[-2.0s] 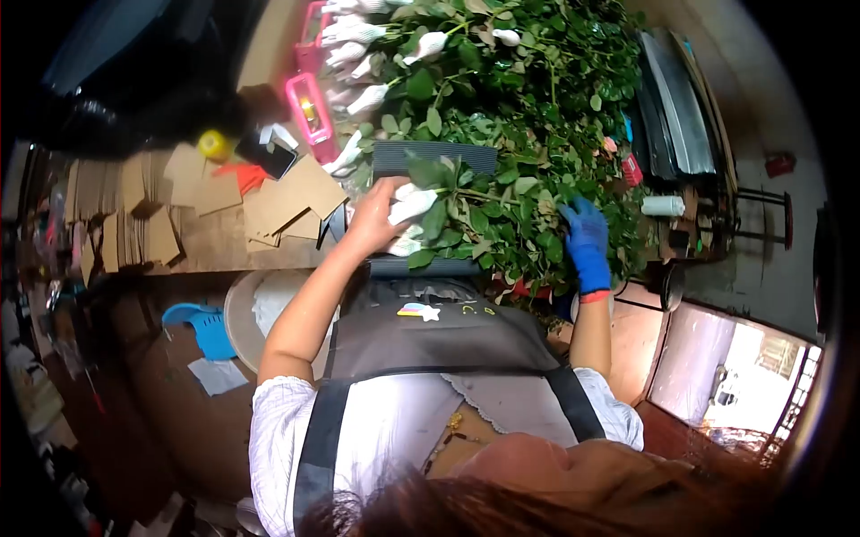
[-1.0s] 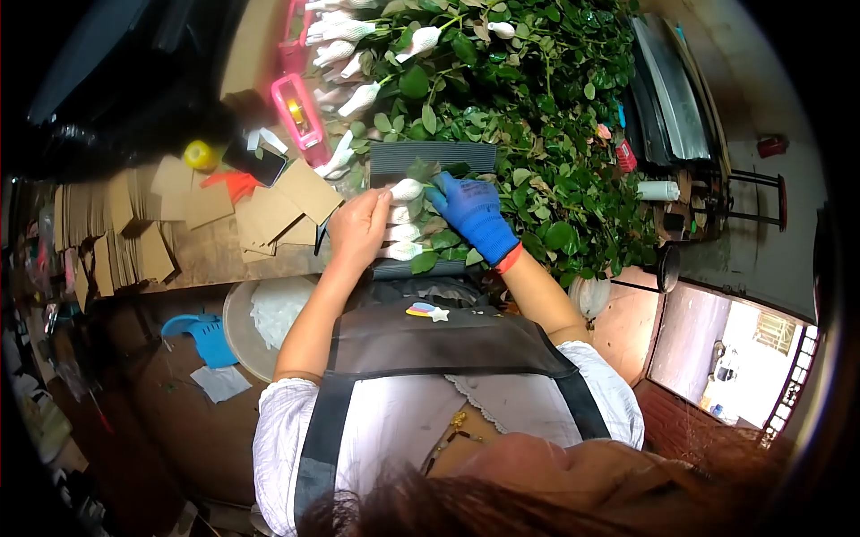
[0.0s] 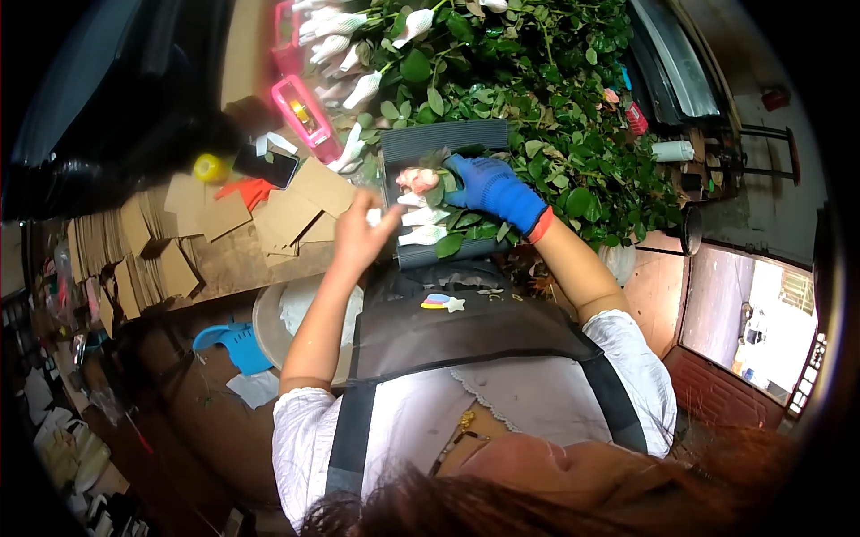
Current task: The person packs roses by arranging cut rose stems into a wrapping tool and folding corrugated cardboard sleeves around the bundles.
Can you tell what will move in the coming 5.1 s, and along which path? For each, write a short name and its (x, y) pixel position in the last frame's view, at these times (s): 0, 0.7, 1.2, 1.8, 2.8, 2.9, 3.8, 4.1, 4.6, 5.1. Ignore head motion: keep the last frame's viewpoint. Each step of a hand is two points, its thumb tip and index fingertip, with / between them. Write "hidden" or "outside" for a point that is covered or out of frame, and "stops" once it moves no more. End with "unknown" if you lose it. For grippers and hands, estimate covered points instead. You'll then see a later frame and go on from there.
bunch of pink roses: (524, 199) (524, 199) (524, 199) (524, 199) (484, 193) (485, 193) (506, 194) (511, 195) (525, 193) (521, 191)
white mesh bud cover: (414, 200) (414, 218) (353, 255) hidden hidden hidden hidden hidden hidden hidden
white mesh bud cover: (423, 235) (423, 235) (423, 235) (356, 268) hidden hidden hidden hidden hidden hidden
left hand: (392, 206)/(376, 212) (416, 219)/(400, 224) (366, 251)/(349, 262) (348, 269)/(335, 280) (430, 226)/(404, 186) (432, 221)/(405, 186) (425, 209)/(405, 189) (427, 209)/(404, 178) (422, 191)/(414, 176) (427, 194)/(417, 181)
right hand: (450, 195)/(450, 165) (448, 215)/(448, 166) (467, 200)/(459, 160) (451, 226)/(456, 227) (442, 226)/(445, 214) (443, 220)/(448, 209) (442, 184)/(446, 175) (445, 188)/(449, 180) (439, 183)/(445, 166) (434, 179)/(441, 169)

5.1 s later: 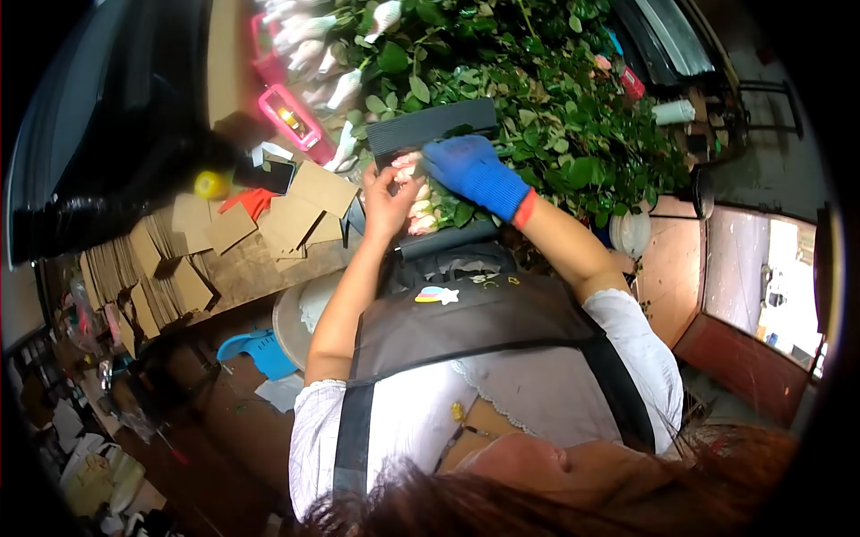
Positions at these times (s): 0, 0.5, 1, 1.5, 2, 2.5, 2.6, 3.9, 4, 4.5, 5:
bunch of pink roses: (513, 168) (552, 154) stops
small brown cardboard square: (324, 188) (321, 191) (386, 192) (425, 191) (429, 190) (427, 164) (428, 159) hidden hidden hidden hidden
black and silver stapler: (352, 220) (352, 220) (352, 220) (352, 220) (352, 220) (352, 220) (352, 220) (352, 220) (345, 215) (364, 210) (379, 215)
left hand: (422, 182)/(411, 171) (346, 209)/(330, 206) (381, 227)/(373, 221) (425, 207)/(419, 180) (434, 220)/(420, 164) (426, 182)/(414, 156) (425, 178)/(416, 163) (395, 233)/(374, 223) (373, 234)/(341, 221) (369, 240)/(365, 214) (374, 244)/(366, 225)
right hand: (427, 166)/(433, 156) (438, 169)/(428, 145) (433, 189)/(425, 171) (442, 175)/(448, 174) (499, 240)/(500, 231) (457, 181)/(456, 166) (451, 171)/(454, 162) (457, 189)/(432, 172) (460, 190)/(433, 171) stops

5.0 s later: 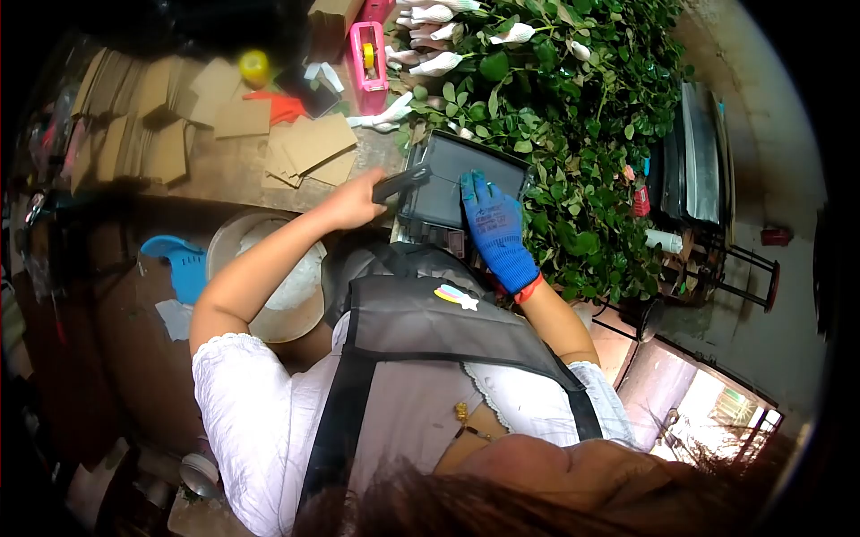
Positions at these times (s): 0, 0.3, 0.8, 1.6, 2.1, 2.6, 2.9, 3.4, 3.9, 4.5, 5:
dark gray corrugated sleeve: (465, 184) (455, 182) (456, 183) (463, 185) (491, 187) (493, 191) (485, 190) (478, 187) (471, 187) stops
black and silver stapler: (402, 183) (369, 228) (384, 223) (377, 183) (373, 158) (568, 234) (571, 217) (540, 236) (576, 242) (398, 177) (384, 176)
left hand: (379, 207)/(380, 186) (349, 217)/(353, 208) (376, 208)/(374, 202) (391, 123)/(395, 119) (367, 185)/(352, 157) (482, 223)/(515, 170) (477, 227)/(507, 180) (482, 224)/(502, 185) (497, 241)/(497, 191) (386, 194)/(381, 157) (375, 78)/(363, 86)
right hand: (482, 207)/(471, 176) (479, 203)/(469, 175) (480, 202)/(469, 174) (479, 209)/(472, 176) (440, 256)/(459, 196) (528, 251)/(532, 229) (534, 228)/(539, 211) (515, 264)/(533, 234) (535, 254)/(558, 228) (538, 225)/(549, 204) (525, 223)/(539, 200)

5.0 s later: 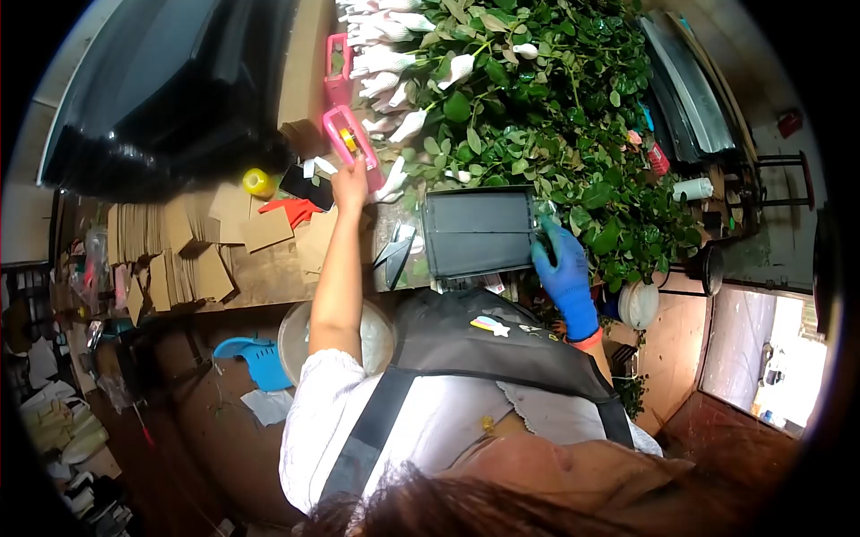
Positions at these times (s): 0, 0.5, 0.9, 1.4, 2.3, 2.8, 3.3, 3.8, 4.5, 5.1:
bunch of pink roses: (578, 223) (578, 223) (578, 223) (578, 223) (578, 223) (578, 223) (562, 230) (599, 243) (617, 226) (671, 316)
dark gray corrugated sleeve: (478, 232) (478, 231) (478, 231) (478, 232) (482, 226) (503, 237) (492, 233) (516, 238) (532, 224) (632, 399)
left hand: (362, 159)/(356, 167) (372, 182)/(365, 192) (461, 226)/(442, 239) (362, 154)/(364, 168) (380, 183)/(383, 191) (539, 183)/(535, 178) (528, 190)/(525, 174) (427, 206)/(421, 194) (429, 205)/(461, 209) (629, 385)/(641, 375)
right hand: (538, 247)/(544, 220) (535, 252)/(539, 222) (527, 244)/(528, 215) (470, 259)/(461, 231) (425, 256)/(429, 262) (579, 269)/(557, 271) (517, 272)/(506, 263) (530, 301)/(521, 282) (480, 282)/(492, 271) (618, 415)/(619, 392)

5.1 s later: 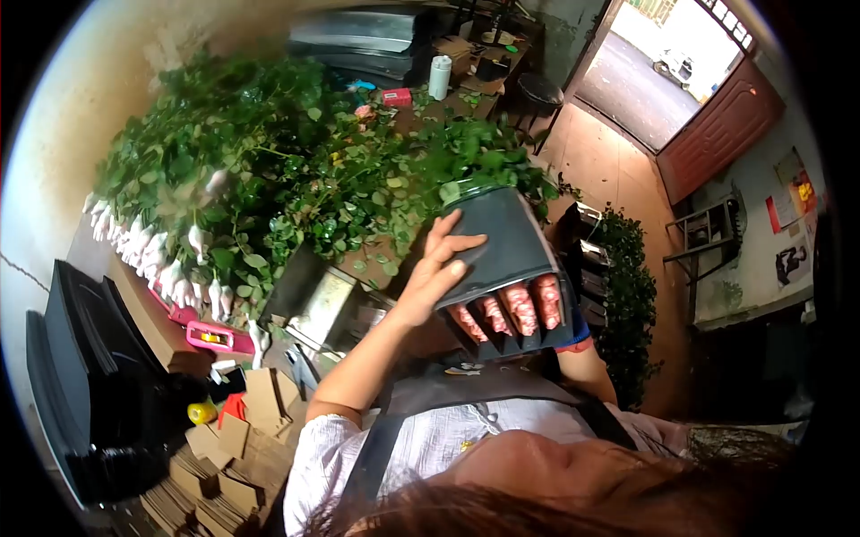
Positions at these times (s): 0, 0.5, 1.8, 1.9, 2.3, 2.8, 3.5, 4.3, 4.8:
bunch of pink roses: (484, 168) (643, 269) (659, 453) (654, 467) (634, 491) (619, 505) (559, 524) (558, 516) (558, 511)
dark gray corrugated sleeve: (499, 262) (641, 336) (572, 448) (566, 468) (564, 470) (562, 495) (506, 509) (497, 498) (528, 507)
left hand: (459, 263)/(479, 240) (620, 283)/(634, 281) (609, 423)/(598, 420) (594, 440)/(586, 437) (590, 446)/(578, 448) (582, 471)/(581, 463) (487, 473)/(502, 467) (498, 479)/(509, 472) (499, 469)/(500, 455)
right hand: (545, 275)/(528, 260) (656, 324)/(643, 310) (576, 476)/(586, 473) (591, 491)/(587, 489) (577, 494)/(571, 497) (564, 511)/(562, 511) (509, 521)/(506, 525) (486, 502)/(490, 501) (498, 509)/(495, 506)

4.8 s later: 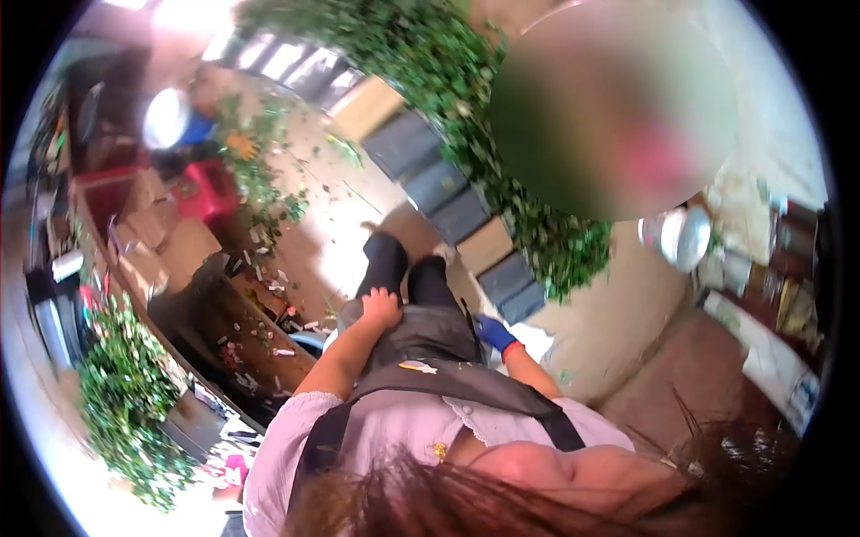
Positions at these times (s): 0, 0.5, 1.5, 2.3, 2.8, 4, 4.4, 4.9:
large brown corrugated sheet: hidden hidden (155, 283) (108, 305) (81, 370) (198, 433) (193, 440) (195, 428)
left hand: (401, 313)/(390, 299) (283, 285)/(287, 283) (293, 336)/(304, 331) (132, 311)/(149, 309) (108, 418)/(108, 415) (224, 427)/(228, 426) (210, 412)/(203, 420) (210, 411)/(203, 418)
right hand: (469, 324)/(471, 318) (433, 224)/(433, 219) (151, 276)/(143, 294) (109, 330)/(112, 329) (81, 267)/(64, 252) (191, 459)/(193, 462) (182, 467)/(187, 475) (199, 444)/(208, 451)

